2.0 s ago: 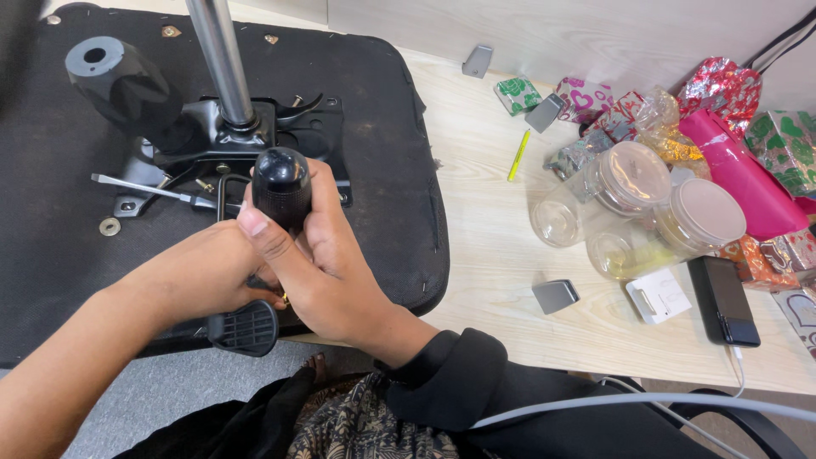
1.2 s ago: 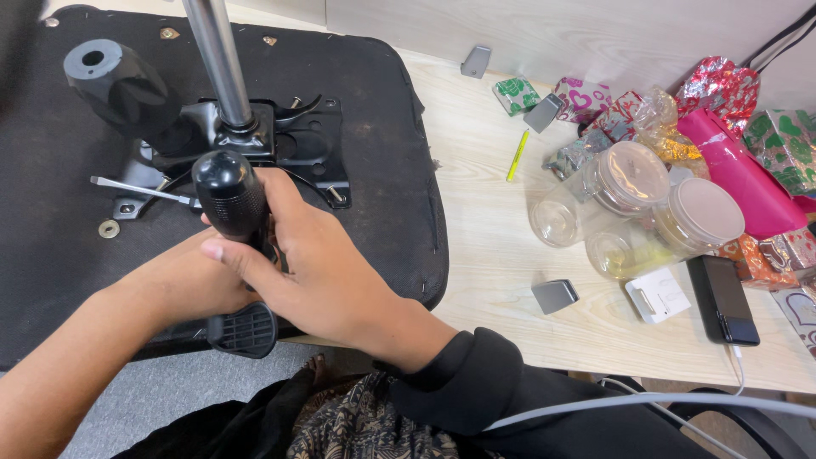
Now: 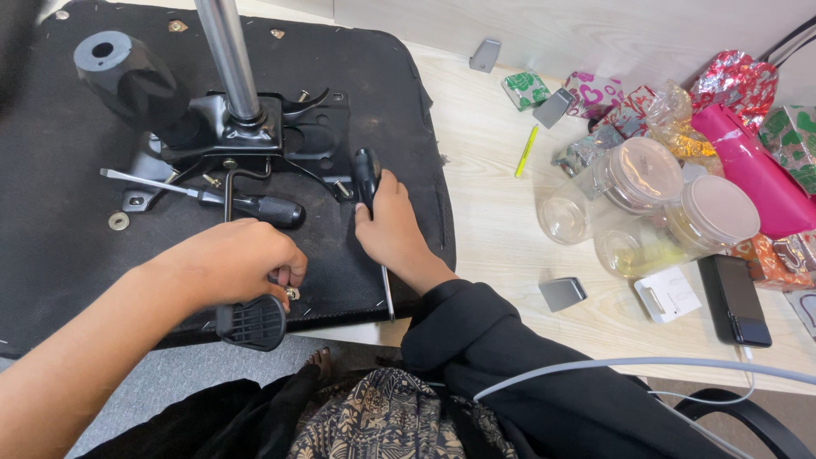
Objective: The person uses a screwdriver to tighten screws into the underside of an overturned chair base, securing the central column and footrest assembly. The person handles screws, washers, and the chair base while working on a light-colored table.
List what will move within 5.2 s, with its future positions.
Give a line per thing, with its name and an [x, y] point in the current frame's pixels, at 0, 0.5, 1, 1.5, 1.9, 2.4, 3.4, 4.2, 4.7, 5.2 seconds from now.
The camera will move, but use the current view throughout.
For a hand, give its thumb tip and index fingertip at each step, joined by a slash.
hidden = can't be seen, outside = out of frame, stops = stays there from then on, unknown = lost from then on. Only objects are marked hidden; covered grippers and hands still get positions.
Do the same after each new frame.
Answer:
left hand: [289, 307]/[293, 285] [255, 240]/[267, 216] [214, 235]/[226, 249] [228, 228]/[233, 247] [227, 227]/[232, 248] [226, 227]/[231, 247] [225, 227]/[229, 246] [228, 229]/[231, 249] [231, 232]/[236, 250] [235, 236]/[238, 249]
right hand: [357, 206]/[380, 175] [316, 245]/[305, 211] [299, 307]/[270, 293] [284, 307]/[273, 294] [287, 305]/[276, 292] [288, 311]/[277, 288] [293, 305]/[271, 293] [287, 311]/[295, 289] [304, 306]/[274, 295] [288, 313]/[290, 287]

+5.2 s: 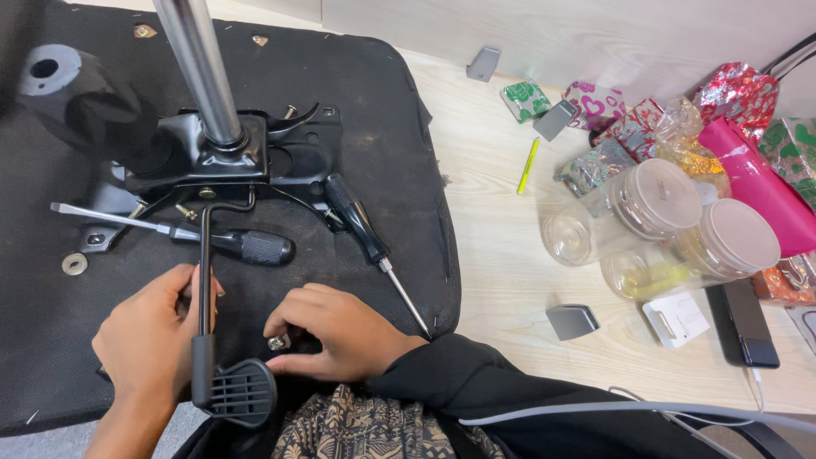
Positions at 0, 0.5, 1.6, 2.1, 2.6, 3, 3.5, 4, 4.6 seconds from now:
right hand: [268, 366]/[270, 335] [269, 359]/[274, 342] [275, 355]/[264, 345] [277, 358]/[272, 342] [263, 360]/[285, 340] [275, 342]/[262, 339] [276, 344]/[282, 336] [275, 361]/[269, 327] [267, 352]/[286, 334]

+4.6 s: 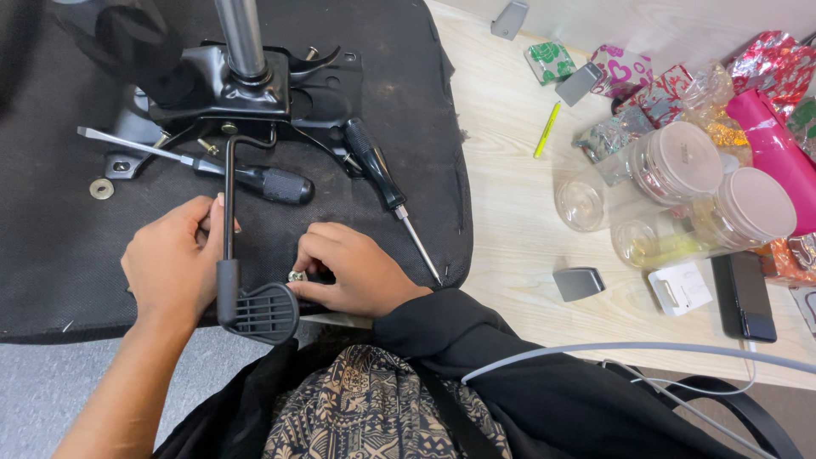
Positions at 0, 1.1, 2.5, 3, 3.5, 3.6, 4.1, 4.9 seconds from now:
black-handled Phillips screwdriver: [389, 191] [389, 191] [358, 122] [334, 135] [350, 160] [359, 159] [354, 156] [319, 193]
left hand: [225, 202]/[227, 227] [218, 200]/[214, 234] [224, 171]/[232, 176] [307, 254]/[310, 222] [307, 239]/[310, 211] [324, 257]/[318, 214] [243, 206]/[259, 186] [237, 199]/[259, 192]
right hand: [287, 288]/[305, 273] [292, 290]/[292, 277] [350, 165]/[345, 140] [317, 193]/[312, 155] [326, 196]/[330, 153] [330, 192]/[338, 149] [316, 193]/[325, 160] [284, 239]/[294, 205]

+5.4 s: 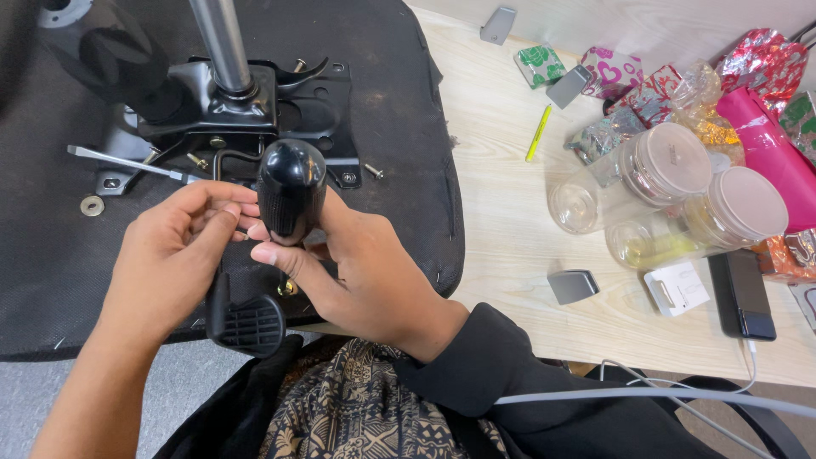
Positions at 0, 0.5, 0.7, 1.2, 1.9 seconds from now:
black-handled Phillips screwdriver: [289, 207] [272, 217] [266, 211] [263, 209] [270, 198]
left hand: [234, 208]/[255, 201] [233, 211]/[250, 204] [222, 186]/[260, 175] [323, 189]/[301, 189] [299, 196]/[270, 146]
right hand: [265, 253]/[266, 204] [251, 270]/[258, 216] [248, 269]/[258, 208] [279, 266]/[277, 208] [274, 278]/[278, 212]

